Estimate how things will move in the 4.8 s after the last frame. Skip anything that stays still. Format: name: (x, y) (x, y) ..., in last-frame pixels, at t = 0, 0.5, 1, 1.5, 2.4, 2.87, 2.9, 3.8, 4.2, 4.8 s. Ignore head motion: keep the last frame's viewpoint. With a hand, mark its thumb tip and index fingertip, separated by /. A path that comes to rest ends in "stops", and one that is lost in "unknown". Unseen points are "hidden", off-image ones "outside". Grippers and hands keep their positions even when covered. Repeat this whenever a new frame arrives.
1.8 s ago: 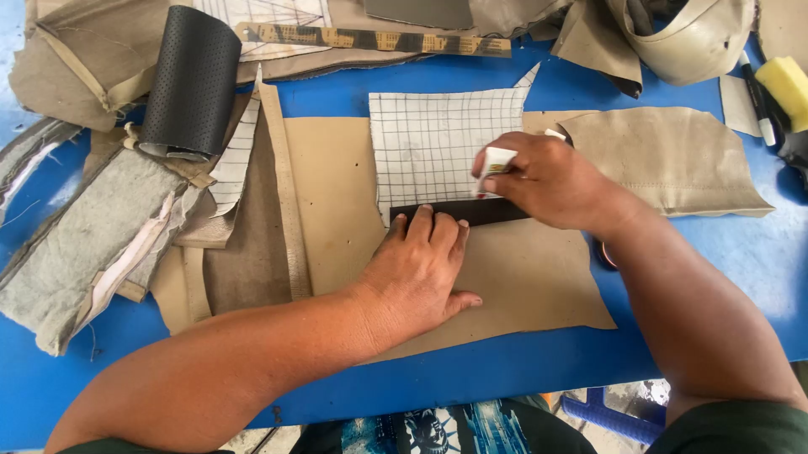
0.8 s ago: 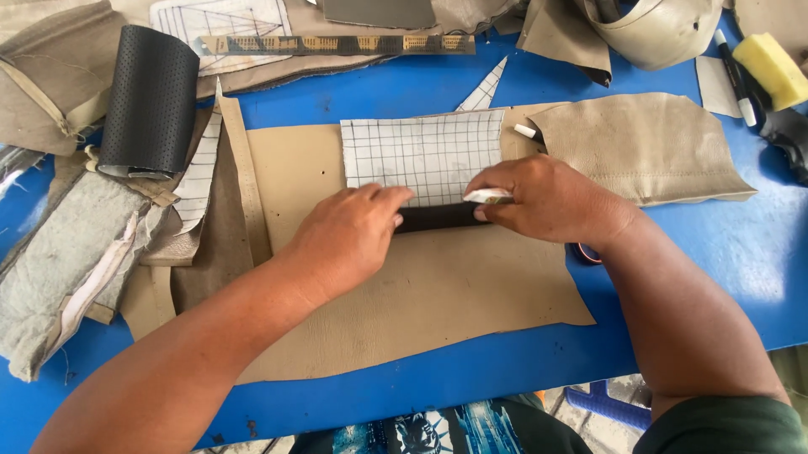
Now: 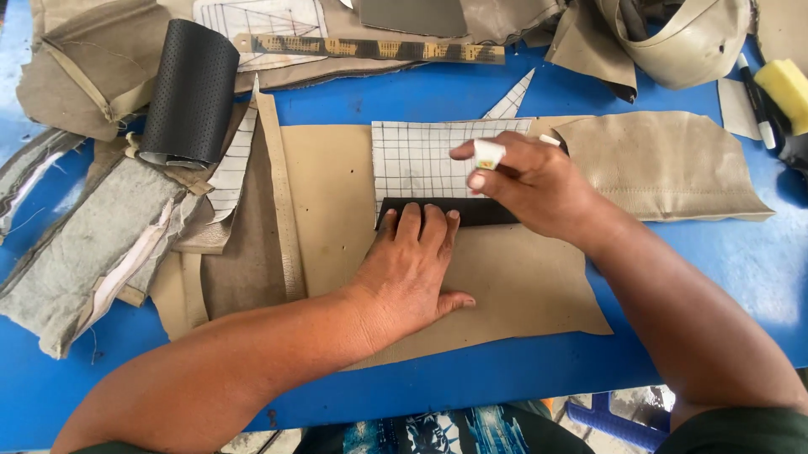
black leather sheet with white grid backing: (442, 174) (398, 168) (450, 171) (454, 160) (448, 199) (406, 210) (397, 215) (455, 198) (467, 188) (395, 188)
small white glue tube: (486, 158) (420, 165) (544, 164) (513, 169) (520, 194) (421, 161) (412, 167) (539, 173) (508, 177) (409, 147)
left hand: (467, 303)/(448, 215) (466, 300)/(446, 215) (456, 268)/(449, 204) (424, 183)/(424, 159) (479, 313)/(451, 228) (474, 321)/(451, 226) (473, 320)/(451, 225) (462, 265)/(445, 224) (445, 191)/(443, 184) (465, 280)/(438, 203)
right hand: (470, 179)/(458, 157) (408, 194)/(405, 187) (534, 186)/(530, 177) (506, 184)/(501, 167) (524, 220)/(507, 181) (405, 196)/(400, 174) (394, 202)/(391, 183) (538, 195)/(521, 173) (499, 191)/(498, 177) (396, 178)/(387, 153)

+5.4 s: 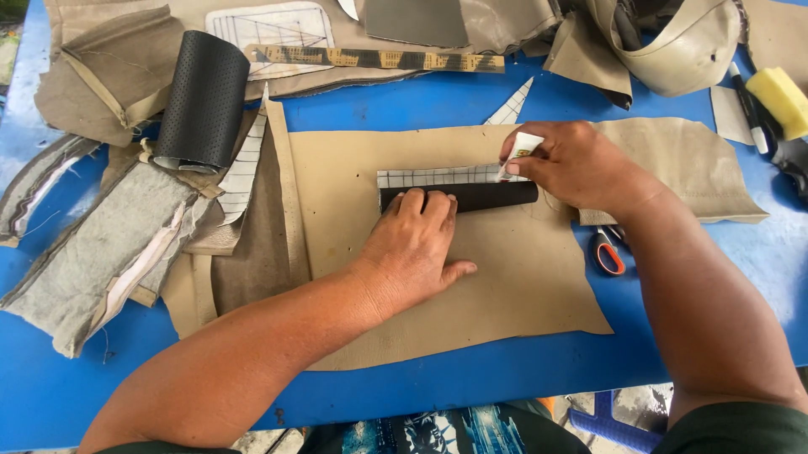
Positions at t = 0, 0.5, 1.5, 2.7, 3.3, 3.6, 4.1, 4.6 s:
black leather sheet with white grid backing: (457, 189) (463, 188) (472, 178) (470, 188) (434, 135) (421, 134) (418, 163) (416, 164)
small white glue tube: (520, 150) (504, 178) (509, 155) (515, 119) (520, 106) (498, 194) (499, 246) (491, 225)
left hand: (470, 269)/(445, 206) (438, 203)/(437, 205) (439, 184)/(435, 173) (447, 207)/(438, 176) (438, 220)/(431, 181) (436, 208)/(439, 210) (401, 275)/(396, 269) (398, 256)/(396, 248)
right hand: (512, 171)/(503, 159) (500, 210)/(494, 184) (495, 176)/(495, 166) (499, 140)/(504, 132) (491, 124)/(484, 125) (488, 227)/(481, 209) (482, 262)/(476, 256) (480, 242)/(477, 227)

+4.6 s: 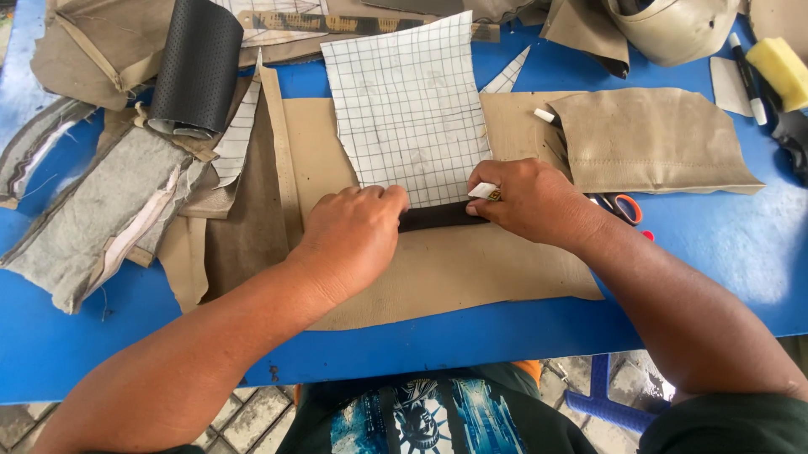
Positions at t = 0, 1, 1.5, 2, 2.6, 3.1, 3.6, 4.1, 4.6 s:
black leather sheet with white grid backing: (410, 129) (407, 119) (408, 128) (413, 121) (408, 118) (422, 142) (419, 128) stops
small white glue tube: (485, 192) (393, 177) (493, 166) (487, 192) (474, 200) (483, 210) (404, 173) (499, 176) (485, 195)
left hand: (392, 220)/(390, 213) (459, 332)/(452, 240) (458, 331)/(451, 239) (408, 229)/(405, 219) (401, 211)/(397, 205) (438, 295)/(434, 228) (447, 312)/(422, 230) (434, 290)/(418, 215) (397, 216)/(401, 210)
right hand: (474, 208)/(471, 195) (382, 201)/(369, 184) (486, 187)/(476, 180) (469, 206)/(461, 193) (478, 207)/(469, 192) (468, 225)/(458, 206) (386, 191)/(381, 177) (483, 188)/(480, 185) (474, 205)/(471, 193)

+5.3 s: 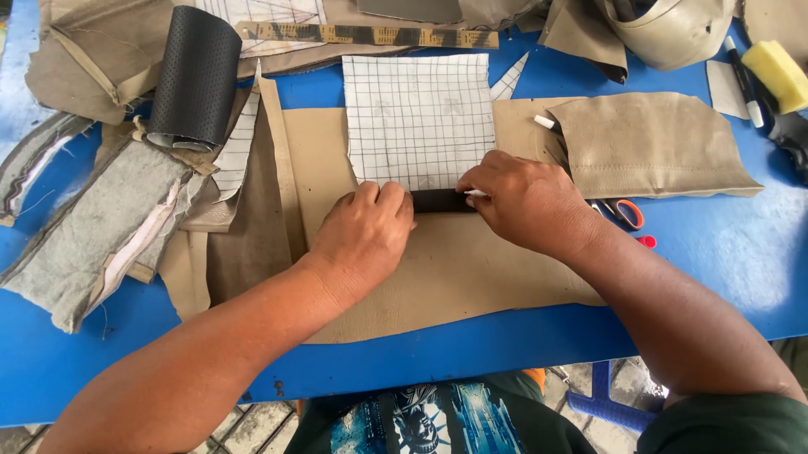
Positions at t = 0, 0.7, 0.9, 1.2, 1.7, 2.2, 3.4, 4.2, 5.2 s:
black leather sheet with white grid backing: (420, 136) (421, 137) (403, 134) (418, 115) (423, 132) (426, 124) (398, 119) (424, 118) (430, 134)
small white glue tube: (475, 193) (485, 136) (418, 129) (386, 151) (517, 149) (503, 162) (415, 129) (487, 161) (516, 95)
left hand: (404, 214)/(396, 213) (459, 291)/(435, 207) (459, 291)/(436, 207) (458, 289)/(430, 213) (447, 263)/(436, 197) (409, 176)/(419, 173) (451, 259)/(428, 183) (397, 183)/(396, 166) (453, 258)/(428, 185)
right hand: (472, 199)/(470, 191) (483, 154)/(469, 135) (406, 153)/(395, 124) (373, 173)/(367, 149) (502, 173)/(500, 160) (482, 172)/(489, 160) (404, 162)/(396, 153) (477, 177)/(474, 160) (495, 121)/(489, 100)

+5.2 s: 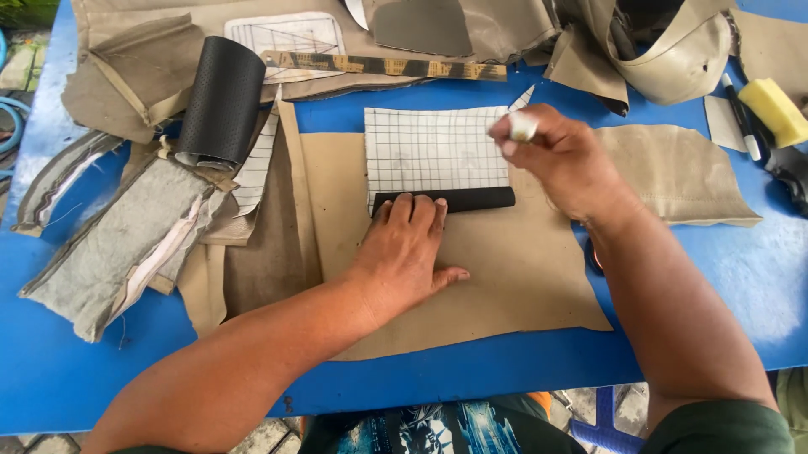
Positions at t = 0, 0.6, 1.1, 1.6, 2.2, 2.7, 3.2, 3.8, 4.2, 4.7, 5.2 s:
black leather sheet with white grid backing: (438, 160) (401, 164) (435, 161) (450, 183) (443, 178) (398, 190) (443, 179) (457, 171) (440, 168) (420, 168) (432, 167)
small white glue tube: (521, 127) (423, 151) (491, 182) (499, 199) (492, 181) (391, 142) (505, 166) (499, 176) (491, 176) (428, 113) (456, 132)
left hand: (458, 280)/(435, 208) (459, 284)/(434, 208) (432, 216)/(429, 208) (416, 216)/(419, 199) (461, 286)/(442, 211) (459, 292)/(441, 212) (453, 287)/(441, 211) (428, 188)/(440, 182) (454, 229)/(454, 192) (466, 259)/(449, 188) (463, 258)/(446, 190)
right hand: (501, 151)/(495, 131) (409, 185)/(408, 163) (484, 212)/(473, 183) (485, 220)/(486, 197) (492, 206)/(484, 179) (382, 159)/(375, 144) (502, 183)/(490, 164) (491, 193)/(484, 177) (487, 186)/(487, 177) (417, 144)/(412, 119) (439, 166)/(439, 143)

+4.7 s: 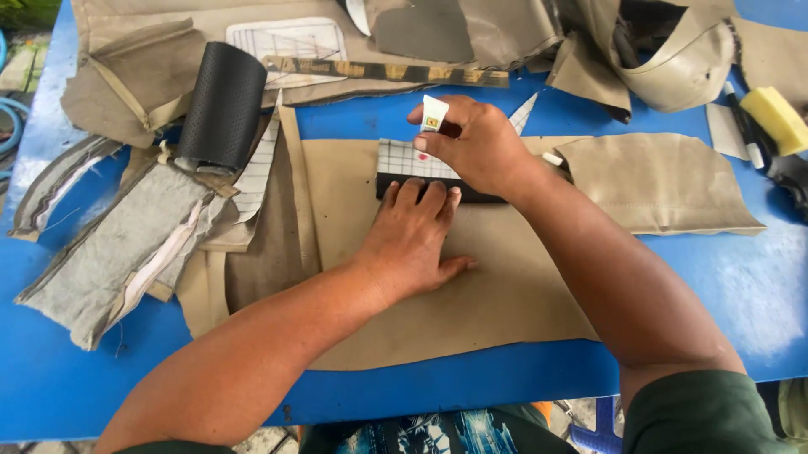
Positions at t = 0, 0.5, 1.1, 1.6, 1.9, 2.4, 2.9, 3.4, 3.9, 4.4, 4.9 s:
black leather sheet with white grid backing: (423, 174) (435, 173) (458, 166) (460, 161) (458, 187) (451, 192) (453, 191) (462, 210) (464, 190) (428, 160) (433, 198)
small white glue tube: (432, 119) (459, 138) (491, 181) (486, 144) (492, 161) (486, 173) (504, 169) (533, 145) (526, 127) (502, 172) (490, 262)
left hand: (469, 266)/(453, 194) (466, 265)/(449, 196) (436, 188)/(444, 186) (438, 142)/(434, 145) (427, 163)/(436, 163) (436, 174)/(443, 164) (417, 185)/(413, 179) (424, 217)/(420, 214) (444, 254)/(432, 222) (429, 225)/(431, 214) (399, 298)/(398, 268)
right hand: (421, 149)/(416, 125) (443, 172)/(443, 149) (486, 198)/(483, 177) (485, 160)/(490, 145) (491, 179)/(489, 168) (479, 187)/(482, 175) (498, 187)/(499, 171) (512, 174)/(508, 156) (504, 141)/(507, 135) (487, 187)/(478, 171) (483, 304)/(472, 275)

